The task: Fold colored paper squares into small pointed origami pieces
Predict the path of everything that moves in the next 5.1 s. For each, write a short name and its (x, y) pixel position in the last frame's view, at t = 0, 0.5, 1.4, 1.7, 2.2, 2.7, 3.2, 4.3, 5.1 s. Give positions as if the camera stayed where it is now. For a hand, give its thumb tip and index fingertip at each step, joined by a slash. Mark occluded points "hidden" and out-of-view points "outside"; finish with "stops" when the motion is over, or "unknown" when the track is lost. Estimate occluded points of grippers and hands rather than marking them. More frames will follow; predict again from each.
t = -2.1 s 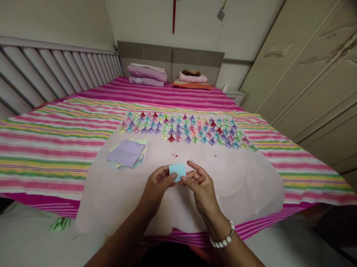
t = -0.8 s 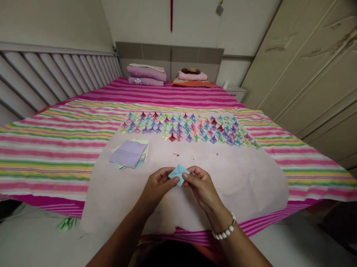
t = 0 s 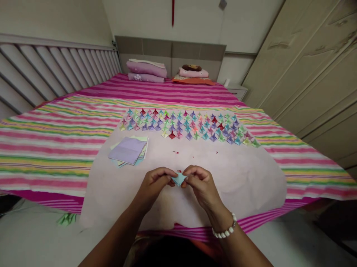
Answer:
light blue origami paper: (179, 179) (178, 175) (177, 169) (178, 170) (180, 174) (181, 174) (179, 173) (177, 170) (177, 175)
left hand: (174, 175)/(177, 176) (180, 179)/(176, 169) (179, 171)/(180, 171) (177, 172)/(177, 174) (177, 176)/(176, 177) (178, 174)/(180, 172) (176, 175)/(179, 172) (181, 173)/(179, 177) (175, 167)/(173, 179)
right hand: (184, 177)/(185, 174) (179, 177)/(180, 173) (183, 172)/(183, 171) (186, 168)/(182, 171) (182, 172)/(180, 173) (180, 174)/(179, 173) (181, 174)/(178, 173) (178, 176)/(180, 182) (177, 180)/(182, 188)

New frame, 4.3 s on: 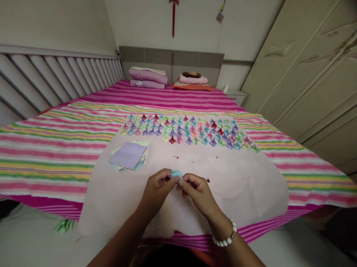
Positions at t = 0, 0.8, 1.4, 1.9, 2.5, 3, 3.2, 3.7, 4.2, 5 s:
light blue origami paper: (177, 175) (176, 181) (180, 180) (180, 182) (179, 184) (177, 185) (177, 185) (177, 184) (176, 177) (177, 184)
left hand: (180, 178)/(179, 182) (174, 172)/(173, 184) (178, 178)/(177, 186) (179, 183)/(175, 177) (181, 187)/(180, 182) (175, 183)/(178, 184) (179, 186)/(177, 184) (177, 184)/(174, 173) (175, 180)/(170, 178) (176, 182)/(177, 180)
right hand: (178, 181)/(179, 188) (176, 185)/(181, 193) (177, 186)/(180, 193) (182, 179)/(183, 189) (181, 185)/(183, 182) (180, 187)/(182, 185) (181, 187)/(180, 186) (180, 184)/(183, 173) (184, 182)/(184, 168) (178, 184)/(179, 182)

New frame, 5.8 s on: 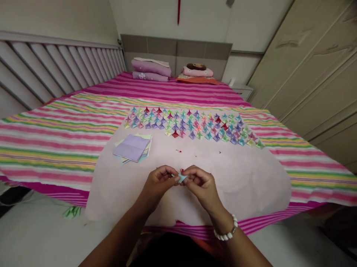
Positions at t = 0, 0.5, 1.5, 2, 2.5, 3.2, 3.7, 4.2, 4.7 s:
light blue origami paper: (182, 178) (179, 175) (168, 182) (159, 178) (160, 177) (177, 162) (178, 158) stops
left hand: (180, 177)/(177, 176) (180, 179)/(178, 170) (167, 180)/(166, 184) (157, 175)/(154, 181) (158, 171)/(160, 179) (175, 161)/(178, 159) (177, 155)/(180, 156) (176, 155)/(178, 154) (172, 153)/(173, 153)
right hand: (183, 179)/(183, 174) (180, 177)/(183, 175) (168, 176)/(171, 183) (162, 170)/(162, 178) (164, 173)/(164, 176) (180, 159)/(180, 159) (181, 155)/(179, 156) stops

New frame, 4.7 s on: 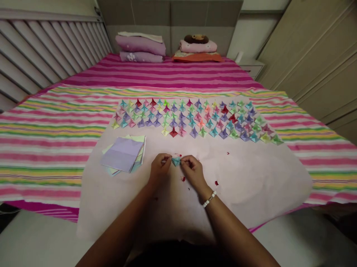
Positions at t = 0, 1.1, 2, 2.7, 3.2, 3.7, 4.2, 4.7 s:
light blue origami paper: (176, 161) (176, 162) (155, 131) stops
left hand: (170, 158)/(171, 158) (170, 162)/(174, 163) (154, 134)/(155, 136) (139, 134)/(140, 133) (137, 164)/(126, 151) (136, 147)/(131, 138) (141, 147)/(137, 140) (143, 143)/(138, 139)

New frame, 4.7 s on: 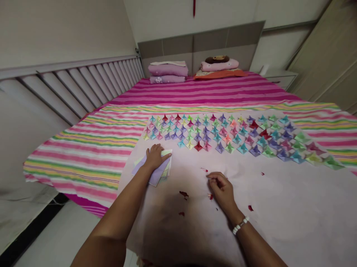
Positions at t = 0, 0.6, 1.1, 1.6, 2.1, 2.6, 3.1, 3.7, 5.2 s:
lavender paper square: (155, 170) (155, 170) (155, 170) (155, 170) (155, 170) (155, 170) (151, 166) (149, 165) (152, 166)
left hand: (170, 154)/(165, 150) (170, 156)/(165, 154) (163, 170)/(156, 160) (161, 176)/(155, 164) (160, 177)/(154, 164) (160, 176)/(154, 164) (159, 175)/(153, 164) (149, 170)/(149, 166) (163, 170)/(155, 162)

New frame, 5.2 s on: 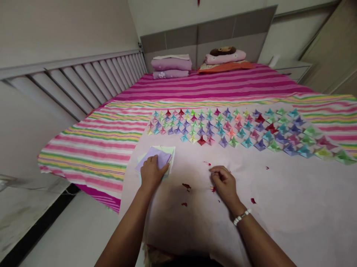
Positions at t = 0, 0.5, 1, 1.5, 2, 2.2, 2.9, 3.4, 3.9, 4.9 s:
lavender paper square: (156, 156) (155, 157) (139, 160) (149, 163) (194, 191) (195, 191) (204, 184) (196, 179) (193, 181) (205, 183)
left hand: (166, 163)/(158, 156) (164, 161)/(158, 157) (137, 157)/(136, 163) (139, 158)/(140, 157) (194, 179)/(192, 192) (195, 179)/(192, 170) (190, 177)/(186, 161) (198, 177)/(200, 164) (199, 184)/(202, 176) (204, 189)/(195, 182)
right hand: (214, 174)/(210, 171) (214, 173)/(210, 172) (214, 173)/(210, 171) (210, 172)/(209, 171) (198, 189)/(197, 183) (204, 186)/(204, 190) (218, 184)/(221, 184) (221, 182)/(217, 171) (210, 198)/(203, 192) (209, 189)/(212, 190)

